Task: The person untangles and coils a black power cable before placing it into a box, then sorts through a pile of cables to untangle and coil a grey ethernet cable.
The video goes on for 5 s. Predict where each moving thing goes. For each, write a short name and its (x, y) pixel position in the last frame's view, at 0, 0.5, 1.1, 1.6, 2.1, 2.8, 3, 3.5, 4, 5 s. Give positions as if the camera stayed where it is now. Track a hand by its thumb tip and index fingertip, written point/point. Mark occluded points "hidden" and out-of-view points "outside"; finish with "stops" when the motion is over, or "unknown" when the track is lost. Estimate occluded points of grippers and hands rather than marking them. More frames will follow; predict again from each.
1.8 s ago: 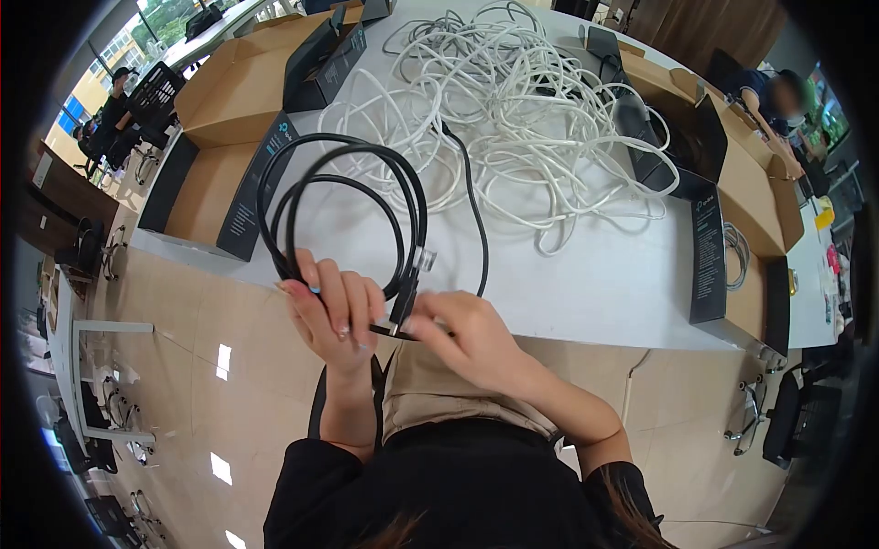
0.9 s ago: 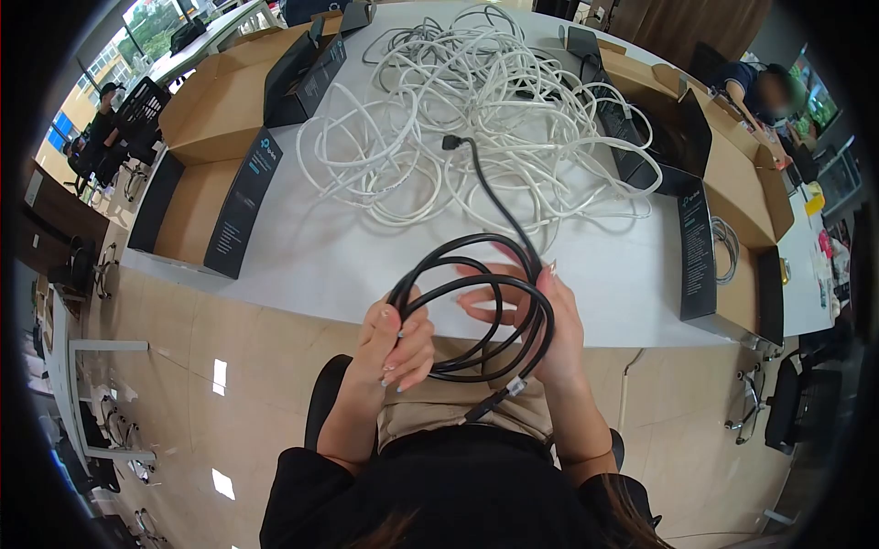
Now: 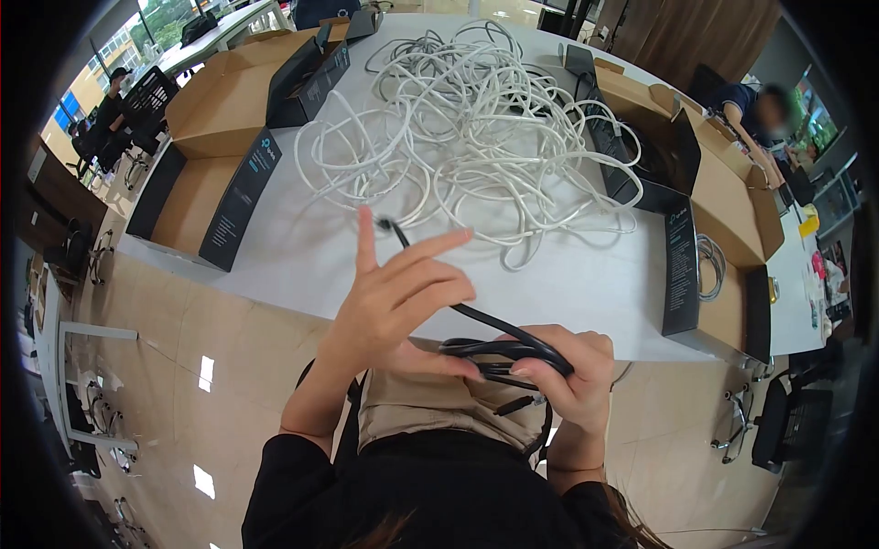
black cable: (505, 357) (531, 324) (503, 316) (508, 297) (500, 307) (461, 287) (446, 298) (416, 260) (471, 250) (647, 267)
black cardboard box with hinged lid: (213, 165) (213, 165) (213, 165) (213, 165) (213, 165) (213, 165) (213, 165) (213, 165) (213, 165) (193, 150)
left hand: (481, 361)/(464, 297) (485, 332)/(495, 326) (432, 325)/(454, 316) (445, 358)/(485, 326) (494, 387)/(499, 336) (373, 275)/(416, 295) (385, 258)/(402, 289) (302, 282)/(359, 285) (410, 272)/(436, 274) (262, 77)/(261, 54)
right hand: (507, 366)/(513, 339) (614, 336)/(591, 299) (590, 296)/(549, 288) (584, 249)/(551, 285) (552, 246)/(517, 272) (547, 300)/(516, 346) (481, 326)/(477, 350) (422, 335)/(434, 264) (446, 298)/(480, 280) (655, 305)/(659, 298)

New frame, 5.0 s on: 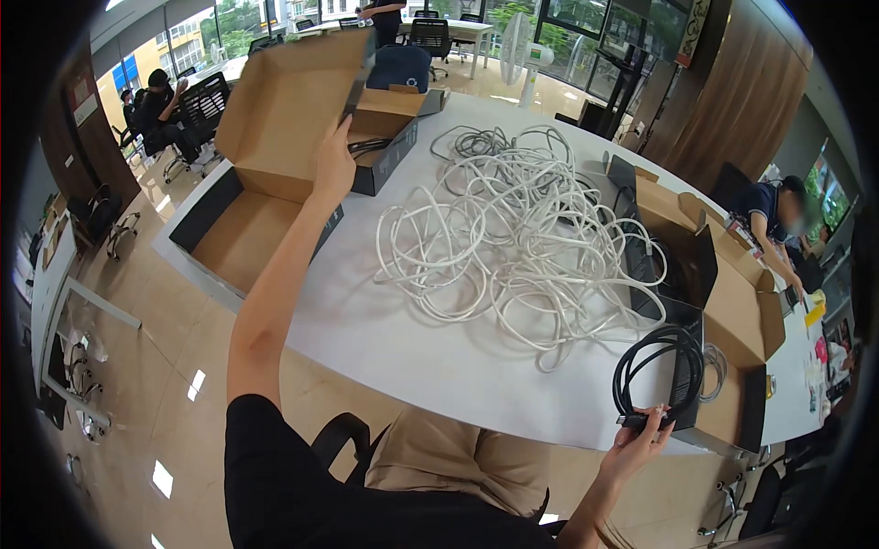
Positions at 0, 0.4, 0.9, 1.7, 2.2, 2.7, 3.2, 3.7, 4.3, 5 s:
black cable: (658, 376) (653, 297) (413, 81) (328, 139) (333, 136) (333, 136) (333, 136) hidden hidden hidden
black cable: (587, 239) (587, 239) (587, 239) (587, 239) (587, 239) (587, 239) (587, 239) (587, 239) (587, 239) (599, 221)
black cardboard box with hinged lid: (268, 192) (240, 213) (244, 229) (215, 252) (225, 244) (233, 231) (258, 186) (272, 195) stops
left hand: (348, 142)/(350, 118) (340, 216)/(293, 179) (313, 247)/(283, 209) (315, 261)/(282, 232) (310, 254)/(276, 218) (313, 238)/(282, 197) (364, 155)/(342, 115) (413, 137)/(409, 108) (505, 521)/(572, 535) (507, 361)/(522, 331)
right hand: (661, 408)/(665, 402) (660, 338)/(668, 325) (397, 77)/(410, 83) (324, 129)/(342, 133) (340, 116)/(354, 103) (384, 86)/(392, 73) (690, 369)/(693, 359) (666, 369)/(671, 351) (604, 305)/(631, 284) (616, 225)/(614, 220)

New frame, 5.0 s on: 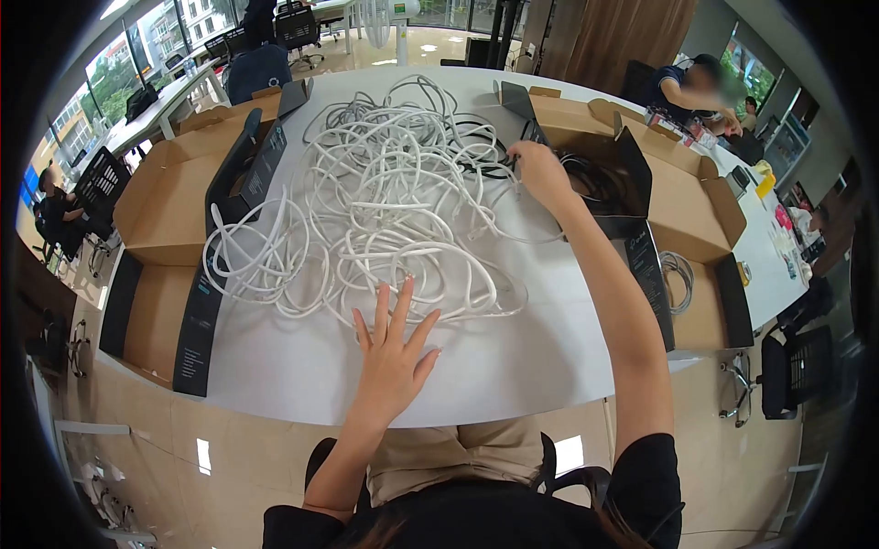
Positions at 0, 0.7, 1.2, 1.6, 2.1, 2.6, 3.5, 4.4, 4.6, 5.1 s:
black cable: (492, 162) (524, 141) (549, 136) (604, 169) (654, 258) (616, 345) (580, 424) (440, 325) (342, 302) (325, 298)
tangle of white cables: (385, 220) (385, 234) (390, 245) (423, 310) (423, 310) (423, 310) (423, 310) (404, 254) stops
left hand: (436, 354)/(438, 318) (428, 356)/(430, 326) (430, 357)/(429, 332) (405, 361)/(398, 355) (542, 456)/(546, 403) (501, 502)/(525, 499) (517, 396)/(536, 375) (386, 427)/(417, 400) (236, 461)/(266, 438) (171, 432)/(177, 423)
right hand: (517, 158)/(513, 153) (550, 141)/(544, 128) (609, 135)/(601, 130) (705, 142)/(694, 112) (616, 353)/(615, 320) (596, 293)/(604, 255) (629, 426)/(627, 422) (527, 207)/(524, 180) (520, 188)/(519, 164) (552, 152)/(548, 169)

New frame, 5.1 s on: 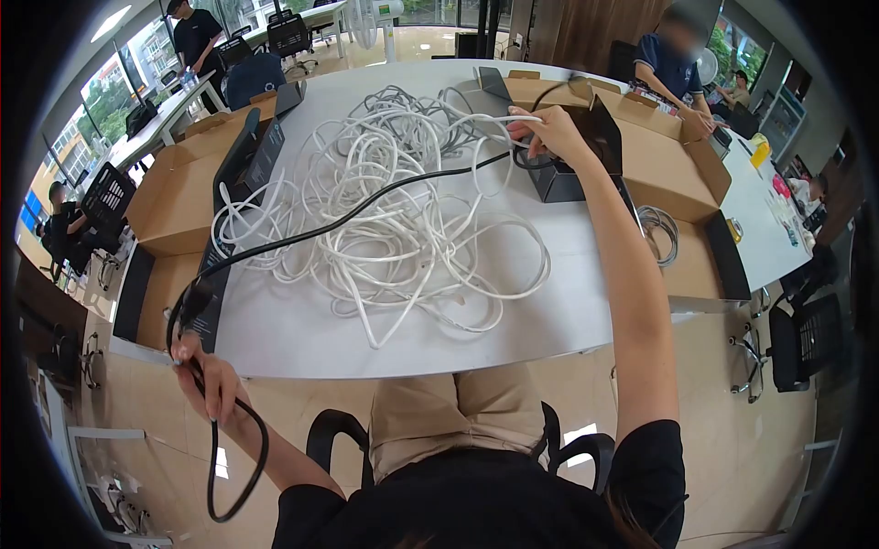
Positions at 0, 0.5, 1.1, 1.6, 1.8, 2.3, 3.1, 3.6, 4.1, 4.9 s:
black cable: (309, 235) (289, 227) (271, 205) (266, 258) (309, 289) (458, 419) (503, 459) (483, 488) (565, 482) (515, 399)
tangle of white cables: (387, 220) (381, 225) (372, 229) stops
left hand: (173, 362)/(180, 350) (151, 371)/(155, 355) (149, 357)/(142, 336) (156, 427)/(159, 413) (244, 466)/(255, 443) (381, 484)/(404, 473) (473, 463)/(493, 455) (406, 400)/(455, 373) (447, 440)/(466, 439) (520, 356)/(539, 334)
right hand: (511, 115)/(512, 132) (515, 104)/(500, 93) (443, 105)/(451, 89) (511, 132)/(501, 123) (562, 130)/(546, 114) (700, 328)/(697, 276) (526, 457)/(520, 430) (648, 404)/(638, 408) (713, 344)/(692, 351) (562, 367)/(550, 362)

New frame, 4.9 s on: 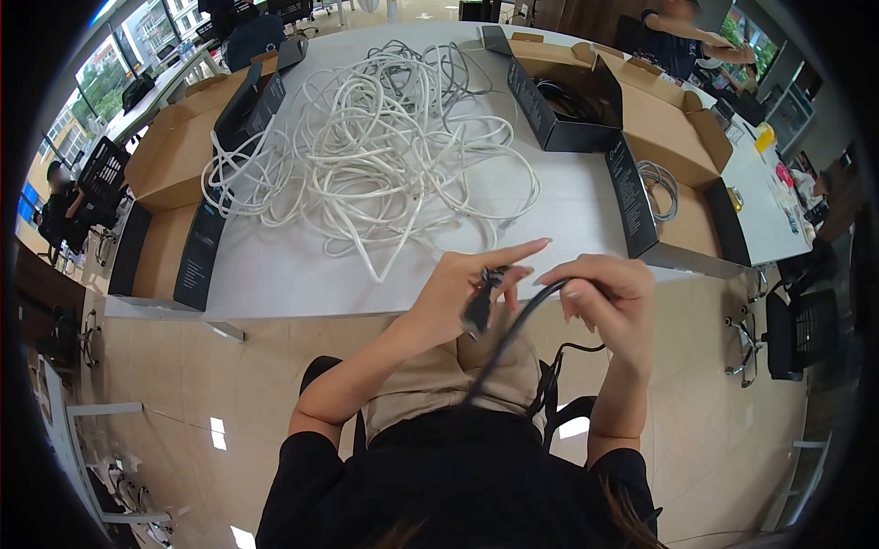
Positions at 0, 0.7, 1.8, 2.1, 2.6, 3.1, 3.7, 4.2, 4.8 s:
black cable: (515, 323) (512, 337) (494, 250) (494, 242) (461, 231) (482, 232) (368, 215) (383, 216) (487, 250)
left hand: (519, 279)/(539, 257) (492, 251)/(502, 195) (470, 264)/(477, 212) (442, 250)/(479, 242) (401, 227)/(428, 237) (423, 233)/(449, 246) (311, 212)/(333, 213) (383, 246)/(386, 225) (523, 291)/(517, 277)
right hand: (565, 282)/(552, 276) (636, 257)/(623, 254) (572, 214)/(557, 230) (569, 218)/(545, 228) (530, 231)/(497, 226) (553, 215)/(526, 208) (524, 326)/(521, 311) (534, 343)/(504, 305) (546, 325)/(558, 302)

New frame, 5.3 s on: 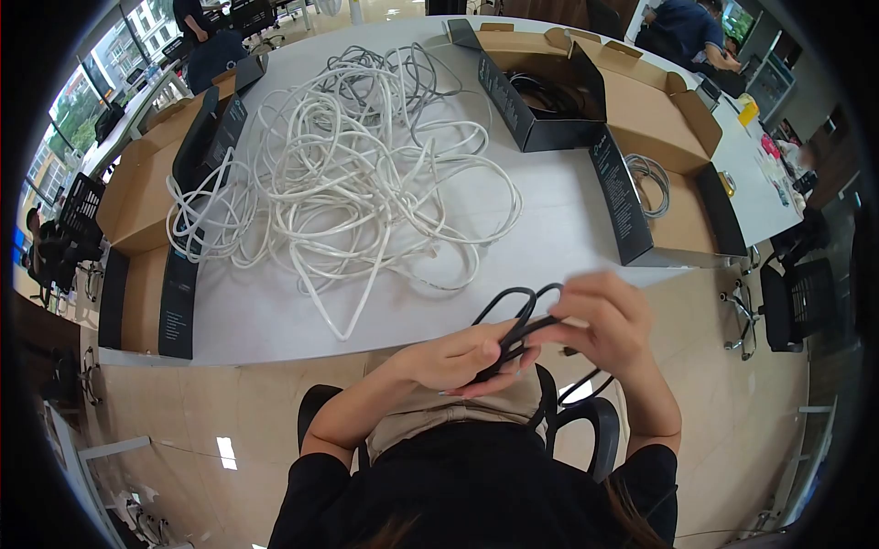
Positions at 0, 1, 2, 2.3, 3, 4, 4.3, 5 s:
black cable: (519, 332) (471, 334) (478, 322) (452, 315) (464, 305) (448, 280) (427, 259) (486, 306)
left hand: (505, 346)/(529, 363) (456, 323)/(475, 329) (402, 296)/(441, 347) (329, 294)/(383, 337) (460, 332)/(414, 249) (366, 259)/(398, 277) (355, 254)/(379, 257) (491, 343)/(485, 325)
right hand: (534, 333)/(554, 303) (472, 326)/(490, 320) (506, 294)/(490, 276) (499, 312)/(481, 291) (500, 293)/(510, 285) (518, 337)/(518, 258) (520, 331)/(524, 315) (525, 378)/(533, 361)

